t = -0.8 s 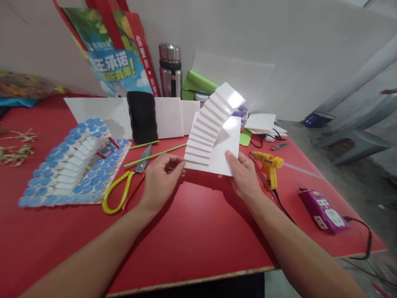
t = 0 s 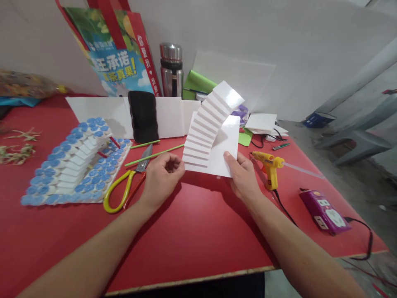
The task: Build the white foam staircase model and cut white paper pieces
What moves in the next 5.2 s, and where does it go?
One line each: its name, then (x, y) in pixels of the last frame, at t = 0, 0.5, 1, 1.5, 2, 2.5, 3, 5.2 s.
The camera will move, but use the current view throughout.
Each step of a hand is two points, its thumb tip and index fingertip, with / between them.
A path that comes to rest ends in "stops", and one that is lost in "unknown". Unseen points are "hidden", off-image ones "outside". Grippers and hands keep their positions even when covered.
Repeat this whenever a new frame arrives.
white foam staircase model: (211, 136) (211, 137) (205, 142) (201, 146) (198, 150) (197, 151) (193, 154) (188, 167)
left hand: (183, 164)/(181, 167) (170, 152)/(168, 150) (186, 164)/(177, 148) (183, 161)/(177, 147) (184, 161)/(177, 148) (181, 160)/(177, 147) (179, 157)/(176, 147) (167, 142)/(168, 144)
right hand: (225, 152)/(221, 157) (227, 149)/(225, 156) (222, 153)/(216, 155) (218, 156)/(216, 161) (216, 158)/(214, 164) (215, 160)/(212, 162) (213, 162)/(210, 165) (208, 170)/(206, 173)

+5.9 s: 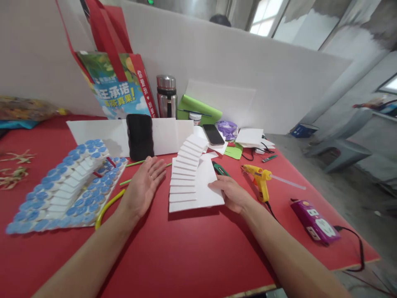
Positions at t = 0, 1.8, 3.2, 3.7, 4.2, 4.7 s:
white foam staircase model: (193, 176) (191, 188) stops
left hand: (152, 156)/(159, 157) (174, 171)/(172, 170) stops

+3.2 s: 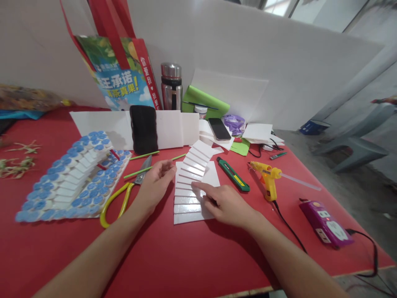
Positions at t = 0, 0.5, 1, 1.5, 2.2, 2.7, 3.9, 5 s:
left hand: (179, 166)/(176, 164) (178, 167)/(175, 164) (179, 166)/(175, 164) (179, 166)/(175, 163) (179, 166)/(175, 163) (179, 166)/(175, 163) (165, 161)/(161, 156) (175, 180)/(175, 182)
right hand: (207, 200)/(192, 186) (209, 198)/(196, 179) (209, 195)/(198, 175) (211, 192)/(203, 167) (214, 186)/(210, 160) (221, 175)/(219, 162) (219, 174)/(217, 167) (218, 175)/(215, 168)

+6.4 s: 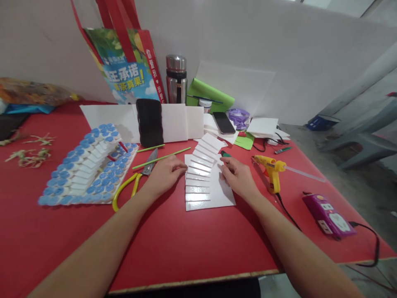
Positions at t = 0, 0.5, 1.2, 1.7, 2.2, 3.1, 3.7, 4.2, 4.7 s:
white foam staircase model: (206, 175) (206, 174) (206, 174) (206, 173) (207, 181) (206, 184) (206, 184) (206, 183) (198, 167)
left hand: (186, 168)/(187, 169) (173, 151)/(169, 155) (185, 170)/(182, 174) (182, 156)/(179, 164) (188, 178)/(189, 178) (150, 144)/(146, 137) (158, 149)/(166, 143) (166, 154)/(166, 145) (161, 148)/(158, 141)
right hand: (222, 166)/(219, 161) (223, 166)/(220, 161) (223, 165)/(220, 160) (221, 166)/(218, 161) (225, 170)/(218, 165) (227, 171)/(221, 166) (223, 174)/(221, 171) (223, 198)/(217, 177) (217, 167)/(216, 163)

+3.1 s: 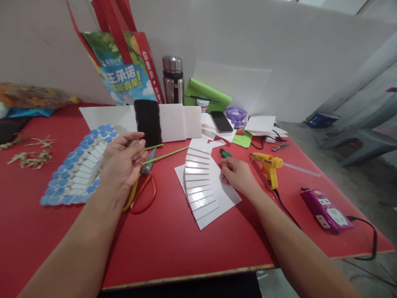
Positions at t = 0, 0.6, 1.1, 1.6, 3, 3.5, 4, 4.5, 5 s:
white foam staircase model: (204, 180) (204, 180) (204, 181) (195, 165) stops
left hand: (147, 143)/(143, 136) (156, 148)/(163, 142) (164, 153)/(163, 144) (158, 147)/(154, 139) (185, 164)/(188, 157) (150, 142)/(158, 149) (166, 149)/(169, 152) (170, 150)/(170, 152) (171, 151)/(171, 151)
right hand: (225, 169)/(219, 164) (220, 171)/(219, 169) (220, 195)/(215, 175) (213, 164)/(213, 160) (189, 163)/(184, 171) unknown

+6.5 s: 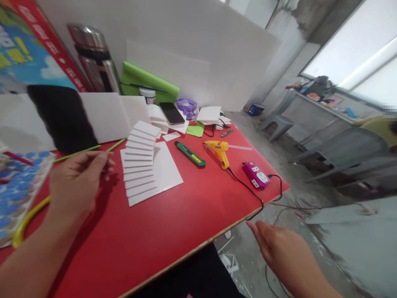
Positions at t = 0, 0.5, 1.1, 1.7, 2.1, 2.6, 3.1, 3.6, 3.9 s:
white foam staircase model: (147, 166) (147, 166) (148, 173) (163, 166) (170, 165) (170, 165) (169, 168) (169, 167) (167, 170)
left hand: (107, 156)/(107, 155) (109, 155)/(112, 153) (114, 165)/(111, 160) (103, 157)/(114, 152) (106, 157)/(117, 161) (107, 155)/(115, 146) (110, 159)/(115, 156) (133, 188)/(144, 166) (136, 188)/(145, 176)
right hand: (251, 231)/(258, 244) (201, 190)/(190, 191) (168, 162)/(165, 157) (164, 161)/(161, 153) (160, 167)/(156, 163) (159, 167)/(159, 166) (160, 172)/(159, 169) (166, 159)/(165, 151) (163, 162)/(164, 156)

